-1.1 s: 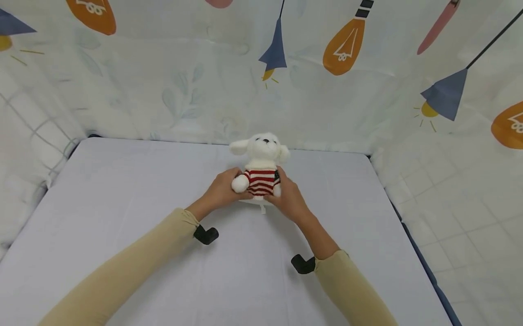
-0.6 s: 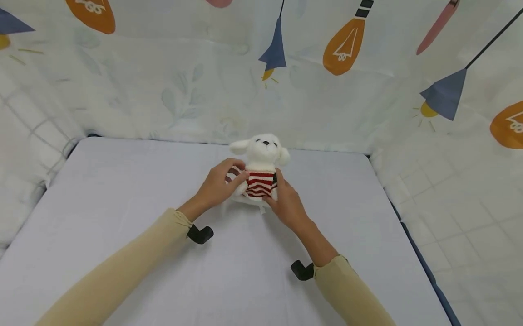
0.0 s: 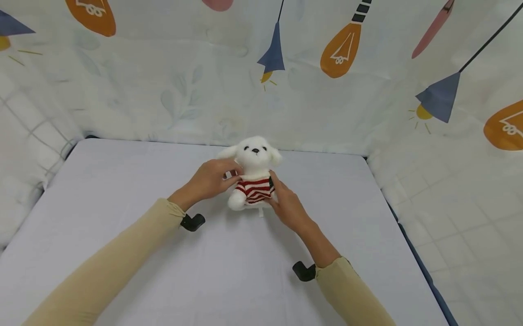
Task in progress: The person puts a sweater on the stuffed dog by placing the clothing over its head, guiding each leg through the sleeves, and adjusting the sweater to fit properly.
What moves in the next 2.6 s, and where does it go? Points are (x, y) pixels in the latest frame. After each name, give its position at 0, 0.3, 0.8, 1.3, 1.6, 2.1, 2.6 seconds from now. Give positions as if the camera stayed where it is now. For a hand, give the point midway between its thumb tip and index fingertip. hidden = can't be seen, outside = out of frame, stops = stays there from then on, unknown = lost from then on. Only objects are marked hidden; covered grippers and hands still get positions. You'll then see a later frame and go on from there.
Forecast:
left hand: (230, 178) (229, 173) (243, 186) (247, 188) (248, 186) (242, 184) (243, 196)
right hand: (258, 187) (258, 188) (255, 178) (253, 175) (252, 181) stops

